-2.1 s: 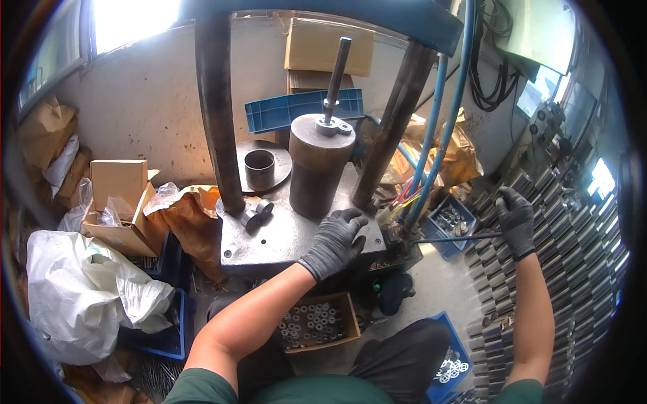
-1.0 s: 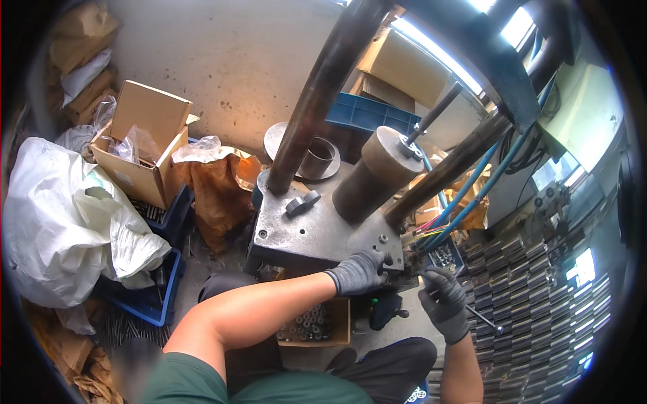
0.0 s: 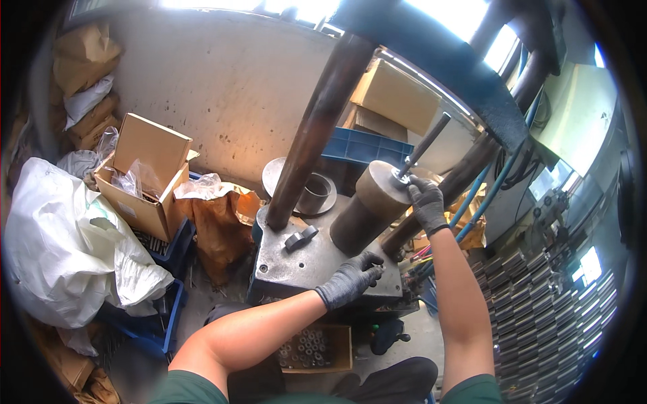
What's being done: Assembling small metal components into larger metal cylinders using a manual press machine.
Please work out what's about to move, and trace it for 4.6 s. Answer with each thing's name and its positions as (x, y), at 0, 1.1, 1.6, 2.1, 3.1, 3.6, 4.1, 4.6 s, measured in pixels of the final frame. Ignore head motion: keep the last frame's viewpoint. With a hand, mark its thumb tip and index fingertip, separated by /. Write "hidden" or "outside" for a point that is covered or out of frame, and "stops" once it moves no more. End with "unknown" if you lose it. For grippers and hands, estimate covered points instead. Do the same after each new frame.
press lever with ball knob: (477, 329) (477, 329) (477, 329) (477, 329) (479, 323) (484, 285) (479, 305) (453, 331)
slim steel sleeve tube: (430, 138) (411, 135) (388, 125) (390, 122) (426, 122) (431, 119) (434, 122) (439, 123)
rotor shaft assembly: (404, 171) (395, 179) (402, 167) (404, 169) (415, 173) stops
left hand: (382, 269)/(380, 263) (398, 156)/(386, 151) (393, 142)/(389, 141) (392, 138)/(386, 139) (415, 144)/(406, 145) (417, 137)/(407, 139) (422, 142)/(409, 141) (428, 145)/(413, 143)
right hand: (410, 186)/(410, 178) (391, 183)/(391, 180) (389, 180)/(390, 175) (390, 180)/(395, 175) (476, 327)/(480, 325) (503, 236)/(509, 231) (497, 292)/(497, 285) (445, 369)/(444, 365)

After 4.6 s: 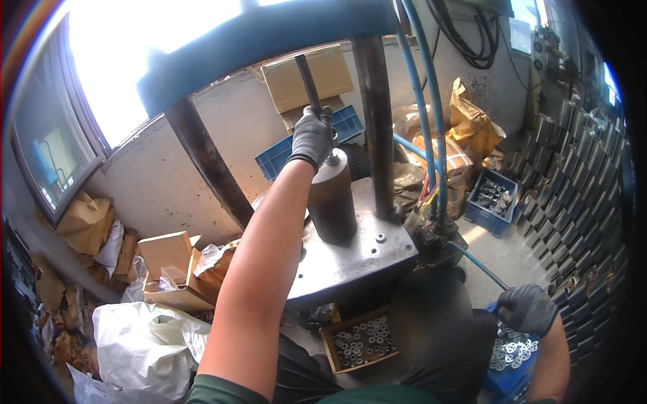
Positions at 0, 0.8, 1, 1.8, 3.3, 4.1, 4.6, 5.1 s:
press lever with ball knob: (483, 269) (487, 270) (485, 250) (484, 264) (483, 263) (484, 265) (484, 262) (488, 211)
right hand: (501, 312)/(501, 306) (505, 315)/(500, 308) (514, 255)/(512, 246) (507, 303)/(501, 292) (506, 307)/(503, 299) (509, 310)/(504, 303) (511, 301)/(507, 294) (508, 145)/(506, 138)

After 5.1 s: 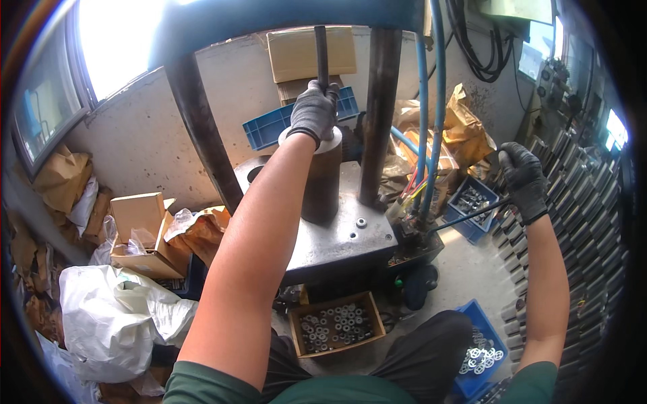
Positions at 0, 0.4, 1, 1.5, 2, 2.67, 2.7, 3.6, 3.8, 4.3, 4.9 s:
press lever with ball knob: (473, 214) (472, 216) (471, 240) (477, 256) stops
slim steel sleeve tube: (322, 59) (320, 62) (322, 229) (329, 248) stops
rotor shaft assembly: hidden hidden (359, 281) (363, 290) (354, 318) (352, 314) (352, 314) (322, 299) (328, 300) (485, 332) outside
left hand: (334, 85)/(324, 91) (330, 92)/(324, 95) (351, 249)/(361, 253) (355, 262)/(362, 267) (365, 301)/(368, 305) (341, 294)/(348, 281) (343, 298)/(348, 287) (317, 286)/(315, 278) (323, 279)/(327, 272) (336, 303)/(334, 294) (325, 325)/(329, 319)
right hand: (504, 154)/(503, 148) (501, 160)/(502, 157) (501, 222)/(501, 214) (445, 278)/(441, 271) (383, 291)/(380, 285) (361, 278)/(346, 289) (359, 280)/(344, 291) (331, 280)/(319, 295) (338, 285)/(327, 297) (505, 323)/(489, 312) outside

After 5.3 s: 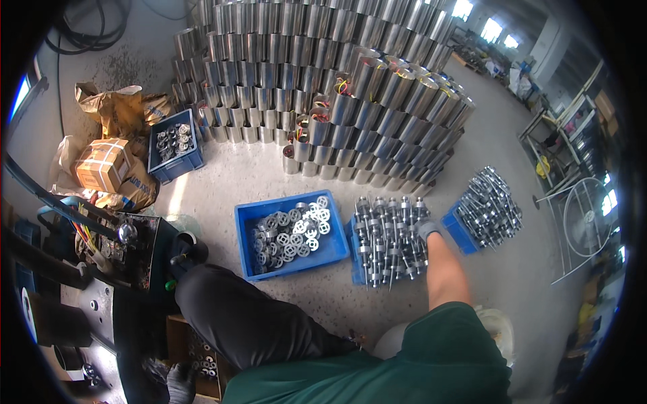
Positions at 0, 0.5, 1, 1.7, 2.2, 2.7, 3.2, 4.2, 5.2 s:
left hand: (192, 369)/(191, 364) (194, 362)/(192, 355) (181, 364)/(179, 355) (176, 373)/(170, 364) (111, 367)/(104, 362) (97, 366)/(97, 374) (96, 368)/(100, 375) (99, 368)/(104, 377) (105, 367)/(99, 368)
right hand: (417, 222)/(420, 220) (348, 204)/(353, 203) (153, 277)/(152, 270) (172, 333)/(161, 338) (172, 329)/(168, 330) (165, 327)/(163, 322) (166, 315)/(162, 312) (166, 319)/(160, 313) (98, 350)/(98, 359)

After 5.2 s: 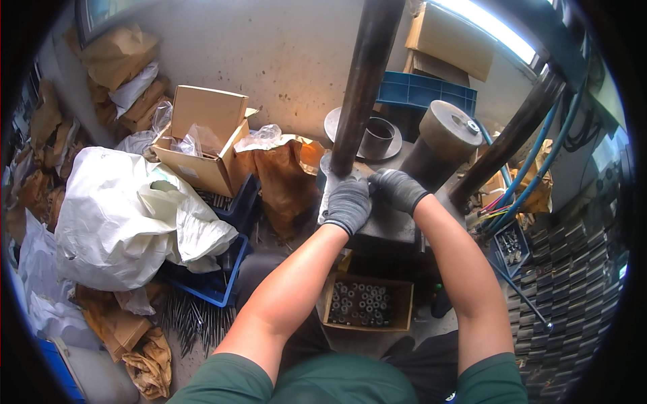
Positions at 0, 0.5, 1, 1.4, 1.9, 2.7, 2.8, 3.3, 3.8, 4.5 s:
left hand: (368, 195)/(362, 183) (368, 197)/(362, 182) (366, 223)/(380, 209) (424, 264)/(438, 241) (440, 233)/(441, 197) (437, 259)/(442, 245) (434, 274)/(438, 261) (436, 224)/(427, 216) (459, 249)/(445, 245) (460, 255)/(452, 250)
right hand: (385, 193)/(372, 186) (371, 191)/(375, 188) (377, 196)/(382, 188) (427, 238)/(410, 237) (442, 219)/(423, 209) (461, 120)/(461, 116) (461, 121)/(461, 118) (480, 185)/(476, 174) unknown

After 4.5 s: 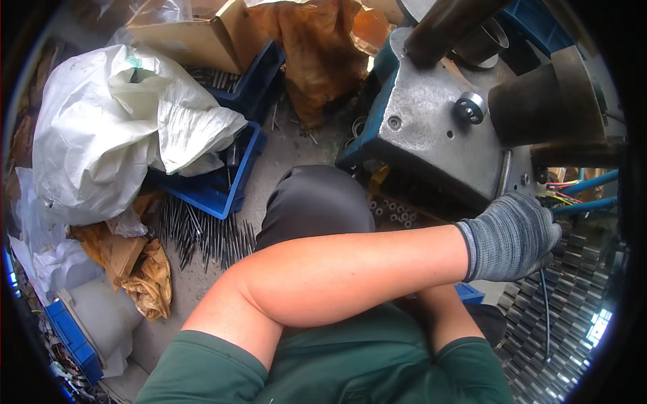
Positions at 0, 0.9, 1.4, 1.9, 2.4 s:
left hand: (538, 255)/(530, 238) (542, 243)/(535, 225) (470, 273)/(473, 254) (498, 229)/(510, 203) (187, 220)/(185, 216)
right hand: (379, 243)/(372, 235) (393, 253)/(389, 234) (502, 230)/(506, 217) (511, 168)/(518, 160) (510, 153)/(514, 141)

